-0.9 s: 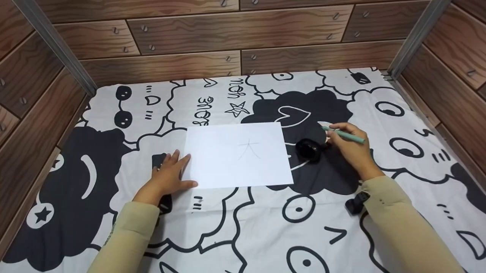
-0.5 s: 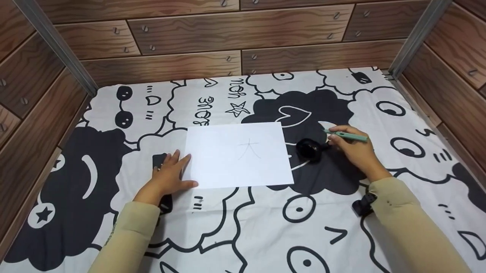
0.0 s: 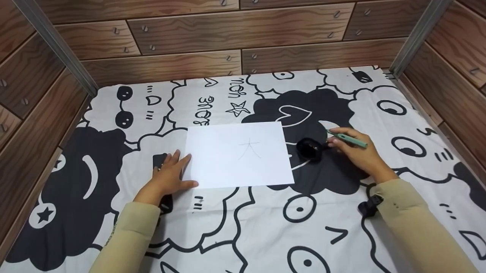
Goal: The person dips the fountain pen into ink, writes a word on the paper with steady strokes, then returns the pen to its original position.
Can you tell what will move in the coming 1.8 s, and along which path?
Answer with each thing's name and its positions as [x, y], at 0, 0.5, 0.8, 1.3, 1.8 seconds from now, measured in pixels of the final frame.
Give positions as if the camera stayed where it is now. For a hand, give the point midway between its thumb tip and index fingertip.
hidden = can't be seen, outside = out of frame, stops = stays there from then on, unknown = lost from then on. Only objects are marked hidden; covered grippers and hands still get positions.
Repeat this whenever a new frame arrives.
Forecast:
mint green fountain pen: [348, 139] [337, 145] [336, 147] [334, 154] [333, 157]
right hand: [336, 139] [336, 140] [334, 145] [332, 153] [330, 154]

